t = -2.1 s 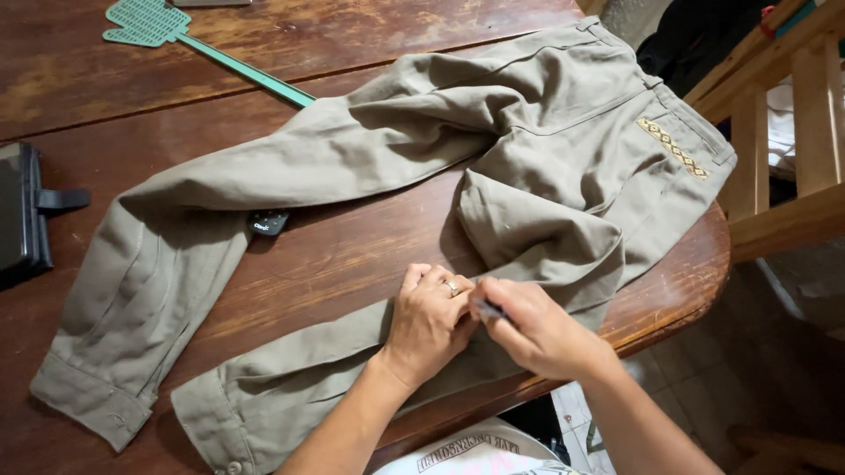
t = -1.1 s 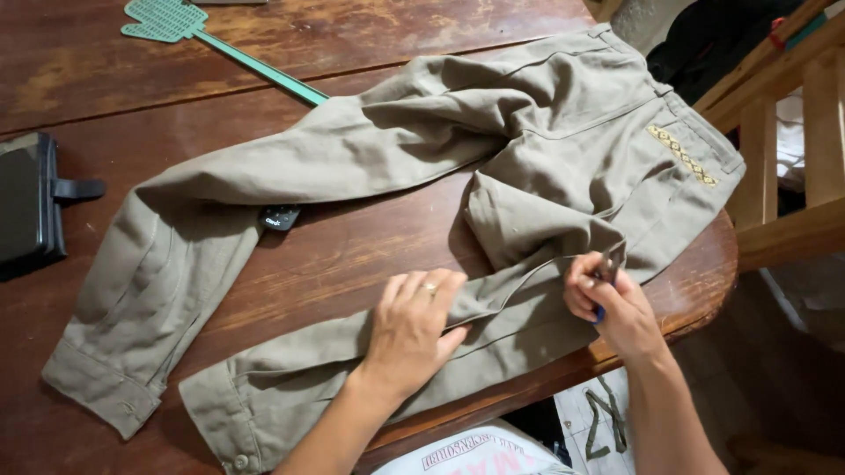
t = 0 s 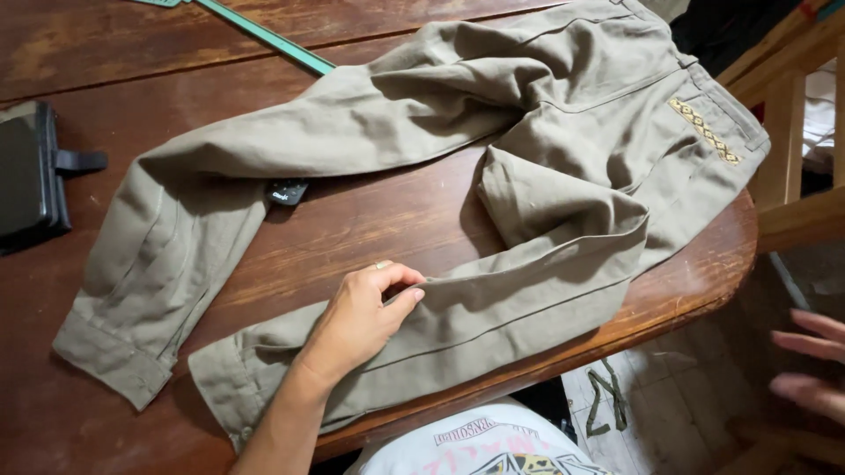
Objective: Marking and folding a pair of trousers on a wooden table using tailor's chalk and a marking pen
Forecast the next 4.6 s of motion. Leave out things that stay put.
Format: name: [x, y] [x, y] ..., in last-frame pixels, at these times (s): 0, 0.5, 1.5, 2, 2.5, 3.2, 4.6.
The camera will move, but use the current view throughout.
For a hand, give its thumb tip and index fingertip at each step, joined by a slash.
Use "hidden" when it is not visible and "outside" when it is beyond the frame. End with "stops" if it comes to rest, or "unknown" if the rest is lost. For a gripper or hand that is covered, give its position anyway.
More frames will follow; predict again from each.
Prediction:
khaki trousers: [528, 178] [518, 181] [506, 179] [506, 178] [507, 179] [506, 180] [525, 177]
blue-handled thread snips: hidden hidden [431, 296] [431, 295] [432, 295] [432, 294] [495, 277]
left hand: [418, 291]/[424, 290] [411, 298]/[420, 286] [410, 296]/[420, 291] [410, 297]/[420, 291] [410, 297]/[420, 292] [409, 298]/[420, 293] [474, 281]/[480, 273]
right hand: [787, 370]/[786, 319] [768, 314]/[724, 307] [422, 306]/[450, 319] [422, 305]/[452, 318] [422, 305]/[452, 319] [420, 303]/[451, 318] [483, 286]/[511, 301]

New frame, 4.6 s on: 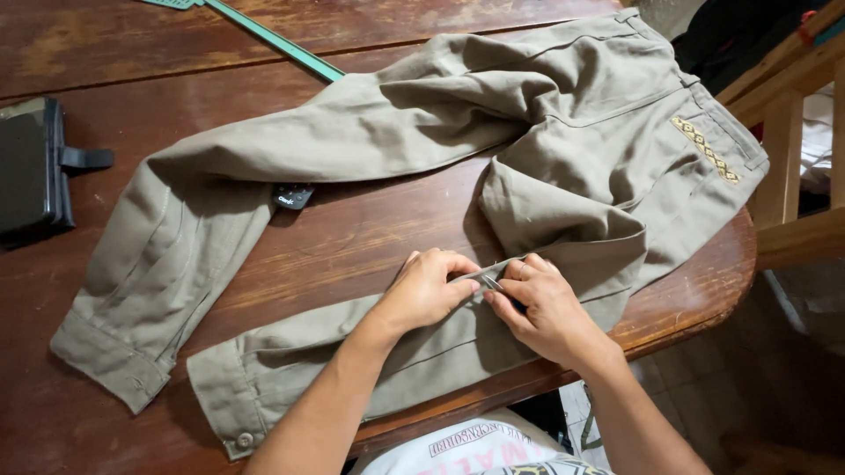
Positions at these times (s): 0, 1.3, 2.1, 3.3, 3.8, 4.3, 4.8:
khaki trousers: [531, 189] [530, 189] [530, 189] [530, 190] [533, 189] [537, 192] [548, 171]
blue-handled thread snips: [498, 286] [542, 271] [506, 272] [475, 336] [477, 275] [582, 251] [604, 215]
left hand: [477, 290]/[483, 282] [455, 244]/[464, 249] [462, 252]/[473, 239] [463, 297]/[454, 286] [456, 292]/[446, 296] [445, 304]/[445, 287] [427, 289]/[428, 281]
right hand: [486, 295]/[514, 311] [540, 245]/[522, 273] [471, 271]/[466, 270] [465, 334]/[449, 339] [462, 283]/[455, 293] [555, 252]/[541, 252] [584, 210]/[570, 210]

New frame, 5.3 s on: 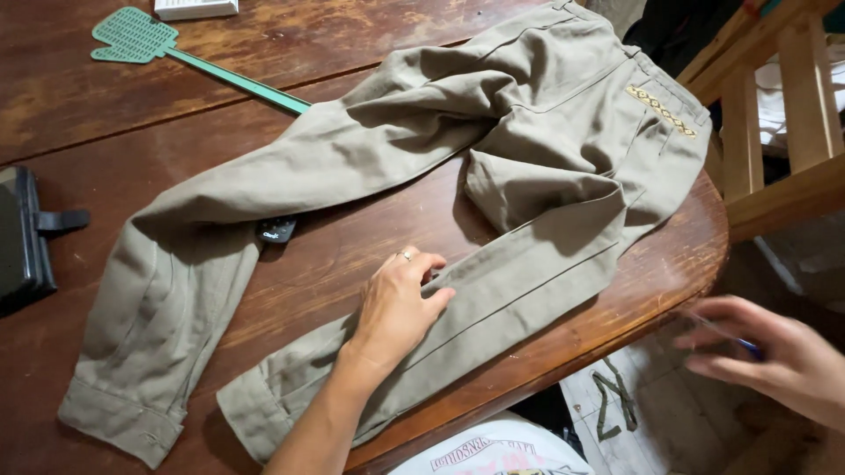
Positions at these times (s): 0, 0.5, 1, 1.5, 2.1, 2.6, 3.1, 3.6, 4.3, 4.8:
blue-handled thread snips: [734, 339] [799, 319] [493, 281] [488, 305] [485, 306] [484, 305] [494, 300] [489, 302] [506, 304] [498, 260]
left hand: [451, 293]/[444, 270] [449, 292]/[439, 285] [457, 299]/[446, 312] [459, 304]/[445, 312] [459, 303]/[445, 313] [457, 303]/[444, 313] [461, 305]/[443, 313] [462, 303]/[442, 314] [446, 335]/[428, 313] [386, 335]/[391, 322]
right hand: [695, 361]/[684, 316] [749, 309]/[737, 291] [490, 295]/[504, 304] [480, 316]/[508, 326] [478, 315]/[511, 327] [479, 313]/[500, 327] [477, 306]/[471, 294] [474, 313]/[468, 298] [493, 318]/[487, 314] [497, 265]/[487, 276]

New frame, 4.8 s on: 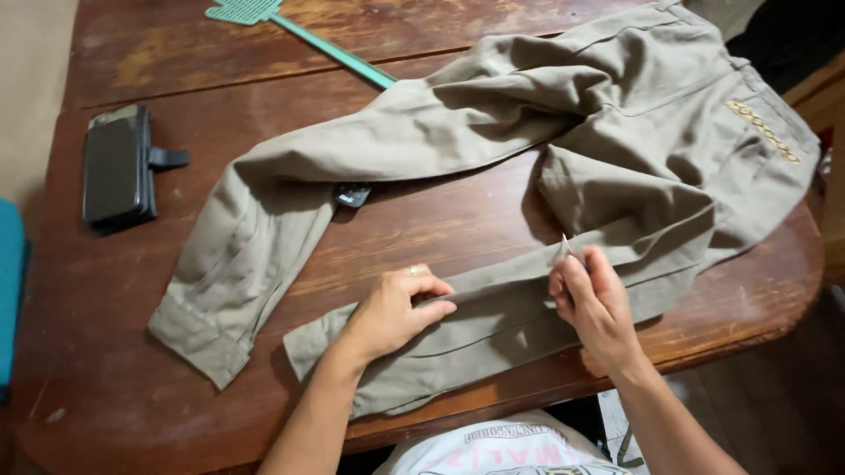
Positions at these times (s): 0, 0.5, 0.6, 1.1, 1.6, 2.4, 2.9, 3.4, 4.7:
blue-handled thread snips: [569, 256] [499, 299] [493, 306] [486, 323] [487, 322] [484, 323] [483, 321] [482, 315] [536, 300]
left hand: [446, 309]/[452, 298] [457, 307]/[449, 305] [460, 307]/[445, 309] [462, 307]/[443, 312] [460, 300]/[443, 316] [461, 304]/[442, 316] [460, 305]/[441, 315] [466, 305]/[443, 313] [506, 290]/[496, 299]
right hand: [568, 261]/[553, 270] [488, 301]/[496, 315] [484, 311]/[496, 328] [478, 325]/[500, 338] [475, 327]/[501, 340] [474, 327]/[498, 339] [473, 326]/[494, 338] [473, 316]/[493, 332] [525, 304]/[522, 295]

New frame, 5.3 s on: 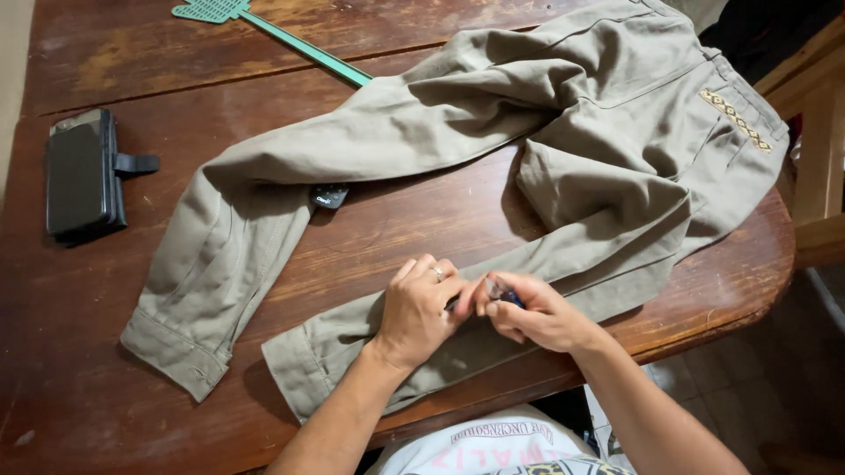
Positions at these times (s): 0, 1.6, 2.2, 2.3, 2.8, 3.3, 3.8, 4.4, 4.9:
khaki trousers: [565, 170] [550, 174] stops
blue-handled thread snips: [504, 294] hidden [448, 329] [448, 295] [405, 303] [406, 302] [405, 301] [403, 286] [459, 273]
left hand: [480, 301]/[459, 302] [395, 326]/[388, 323] [389, 317]/[393, 311] [383, 314]/[390, 308] [382, 306]/[392, 304] [385, 313]/[391, 308] [385, 312]/[392, 310] [387, 314]/[390, 315] [398, 314]/[399, 303]
right hand: [480, 306]/[477, 315] [737, 308]/[737, 286] [453, 337]/[457, 338] [452, 303]/[455, 320] [403, 309]/[425, 316] [400, 309]/[424, 316] [401, 307]/[423, 314] [405, 291]/[423, 307] [454, 279]/[465, 299]

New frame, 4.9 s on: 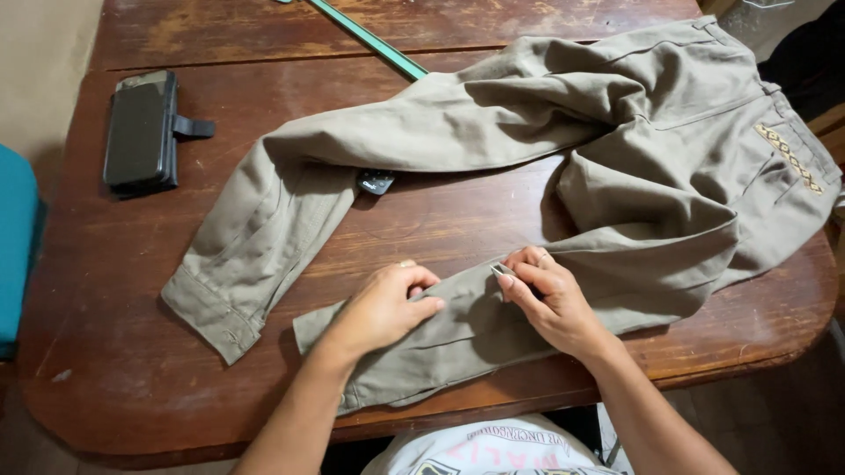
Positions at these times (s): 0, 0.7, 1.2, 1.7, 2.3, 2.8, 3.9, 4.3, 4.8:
blue-handled thread snips: [507, 274] [502, 281] [502, 280] [501, 270] [524, 286] [510, 280] [472, 285] [528, 324] [525, 346]
left hand: [440, 307]/[441, 296] [478, 280]/[481, 280] [477, 280]/[482, 282] [477, 282]/[483, 282] [461, 262]/[463, 275] [451, 291]/[451, 272] [450, 300]/[443, 295] [448, 307]/[439, 291] [371, 334]/[367, 320]
right hand: [502, 279]/[509, 301] [495, 288]/[506, 294] [495, 287]/[506, 295] [499, 274]/[512, 289] [485, 289]/[487, 277] [473, 284]/[475, 283] [491, 289]/[483, 270] [496, 343]/[509, 340] [519, 370]/[524, 370]

